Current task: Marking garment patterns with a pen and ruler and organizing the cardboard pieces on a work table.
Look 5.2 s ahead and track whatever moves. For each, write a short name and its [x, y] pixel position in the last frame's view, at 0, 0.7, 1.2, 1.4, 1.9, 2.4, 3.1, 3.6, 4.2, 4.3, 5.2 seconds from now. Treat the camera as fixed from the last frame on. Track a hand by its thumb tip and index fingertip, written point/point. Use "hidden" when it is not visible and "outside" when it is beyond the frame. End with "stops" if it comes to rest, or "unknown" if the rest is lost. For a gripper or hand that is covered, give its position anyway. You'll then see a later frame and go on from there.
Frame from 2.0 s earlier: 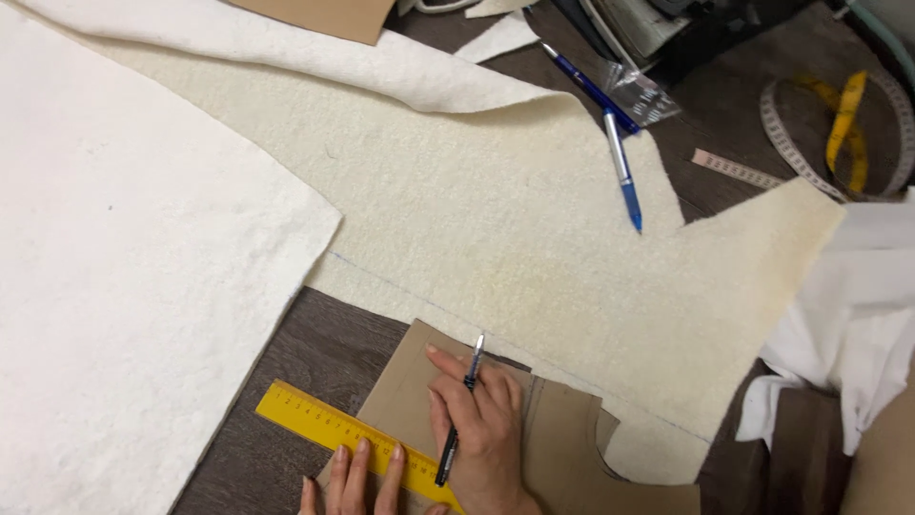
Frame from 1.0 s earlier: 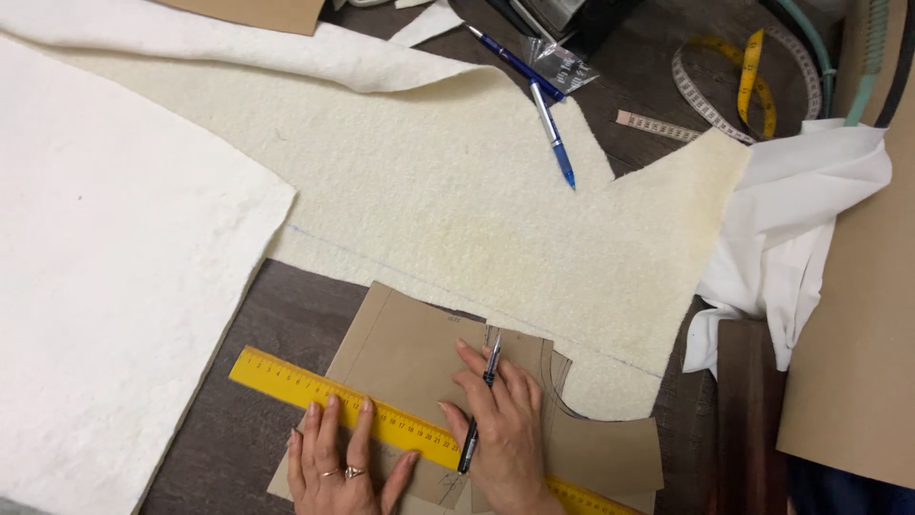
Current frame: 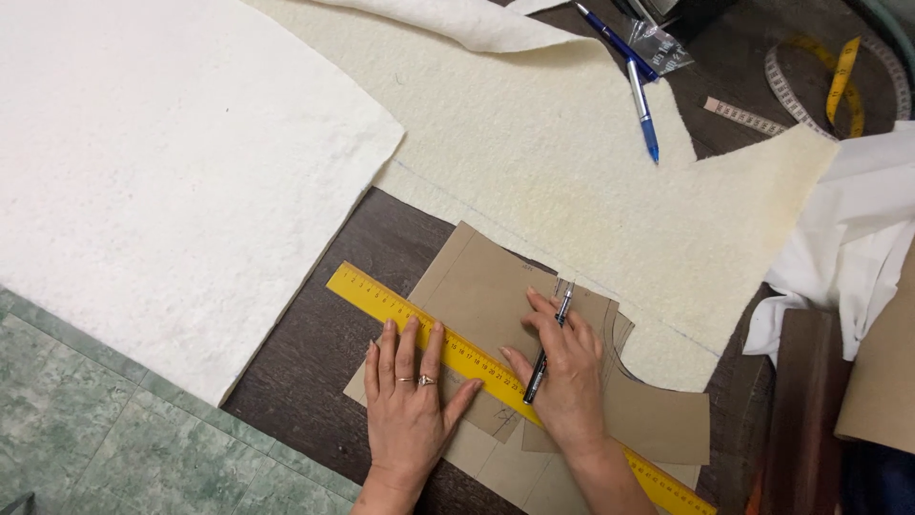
yellow ruler: [516, 393] [511, 396] [494, 381] [499, 383] [499, 381] [499, 380] [499, 380] [498, 380] [500, 380] [498, 381] [508, 391]
black pen: [549, 345] [572, 388] outside outside outside stops
left hand: [479, 379]/[437, 325] [476, 387]/[437, 333] [460, 380]/[438, 330] [450, 386]/[440, 330] stops
right hand: [505, 351]/[525, 327] [528, 379]/[545, 359] [638, 503]/[663, 500] [642, 502]/[669, 499] [641, 495]/[672, 485] [646, 495]/[674, 488] [646, 494]/[675, 489] [646, 494]/[674, 489] [643, 492]/[672, 486] [639, 491]/[671, 489] [638, 498]/[667, 489]

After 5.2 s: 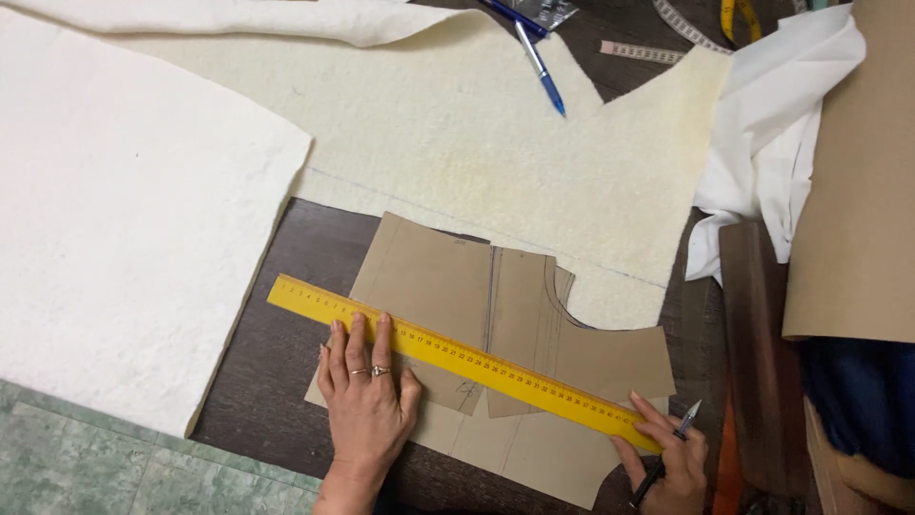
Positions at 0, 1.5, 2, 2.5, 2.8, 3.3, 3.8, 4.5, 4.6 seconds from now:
black pen: [666, 454] [574, 403] [382, 310] [375, 309] [383, 309] [512, 362] [634, 412] [672, 423] [672, 422]
left hand: [406, 371]/[385, 319] [466, 374]/[377, 320] [454, 395]/[378, 326] [454, 394]/[382, 326] [456, 393]/[382, 325] [462, 387]/[381, 329] [458, 373]/[372, 322] stops
right hand: [613, 439]/[636, 423] [557, 382]/[509, 354] [355, 317]/[347, 305] [352, 315]/[344, 306] [362, 315]/[353, 304] [484, 363]/[474, 356] [602, 411]/[590, 401] [639, 416]/[629, 411] [639, 416]/[630, 414]

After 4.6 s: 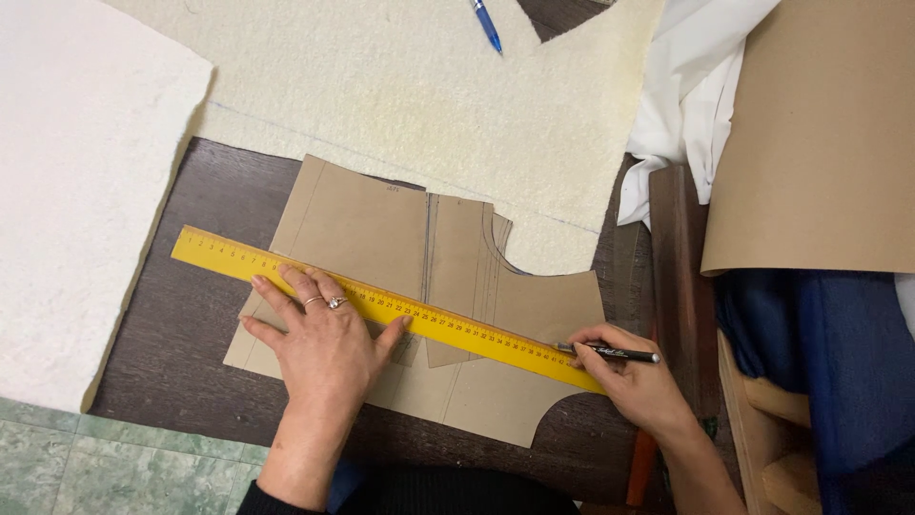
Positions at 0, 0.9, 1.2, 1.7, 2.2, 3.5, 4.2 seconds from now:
yellow ruler: [395, 310] [404, 311] [395, 309] [404, 317] [401, 348] outside outside
black pen: [609, 352] [376, 250] [267, 210] [495, 306] [620, 399] [510, 441] [547, 381]
left hand: [406, 320]/[309, 267] [409, 329]/[320, 273] [410, 314]/[309, 264] [365, 320]/[330, 279] [380, 338]/[364, 330] outside [242, 260]/[253, 253]
right hand: [579, 349]/[571, 348] [355, 267]/[385, 267] [245, 228]/[254, 242] [466, 296]/[452, 282] [588, 388]/[592, 357] [499, 417]/[517, 392] [536, 364]/[543, 337]

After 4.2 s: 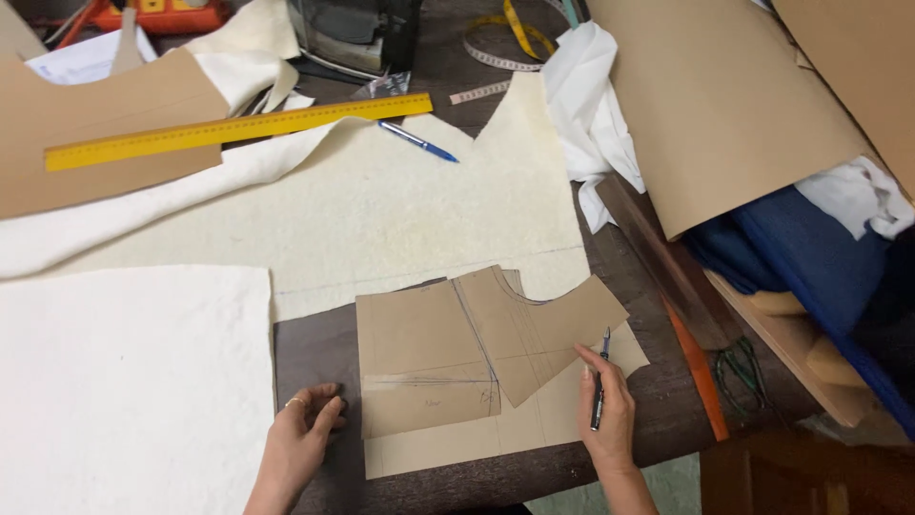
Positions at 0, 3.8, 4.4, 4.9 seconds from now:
right hand: [586, 372]/[580, 350] [579, 381]/[573, 367] stops

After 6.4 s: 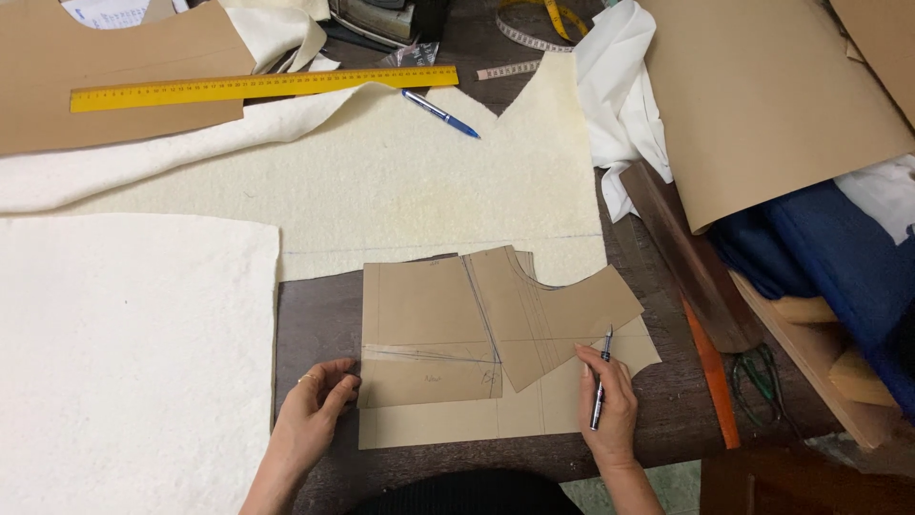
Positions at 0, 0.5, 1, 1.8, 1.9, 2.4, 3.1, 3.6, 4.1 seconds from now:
black pen: [602, 378] [602, 379] [602, 377] [610, 384] [621, 383] [631, 378] [627, 376] [626, 375] [659, 378]
brown cardboard bodice pattern piece with taped dart: [485, 323] [485, 323] [485, 324] [502, 308] [499, 308] [467, 244] [434, 231] [434, 233] [440, 245]
left hand: [349, 381]/[354, 367] [347, 381]/[350, 365] [348, 379]/[351, 364] [408, 312]/[415, 302] [396, 312]/[403, 301] [337, 324]/[348, 306] [320, 334]/[322, 319] [321, 336]/[323, 321] [332, 336]/[343, 308]
right hand: [587, 369]/[579, 353] [586, 369]/[579, 353] [585, 369]/[580, 354] [593, 372]/[590, 354] [603, 373]/[602, 354] [613, 370]/[614, 348] [609, 369]/[609, 348] [609, 367]/[609, 346] [637, 361]/[643, 344]

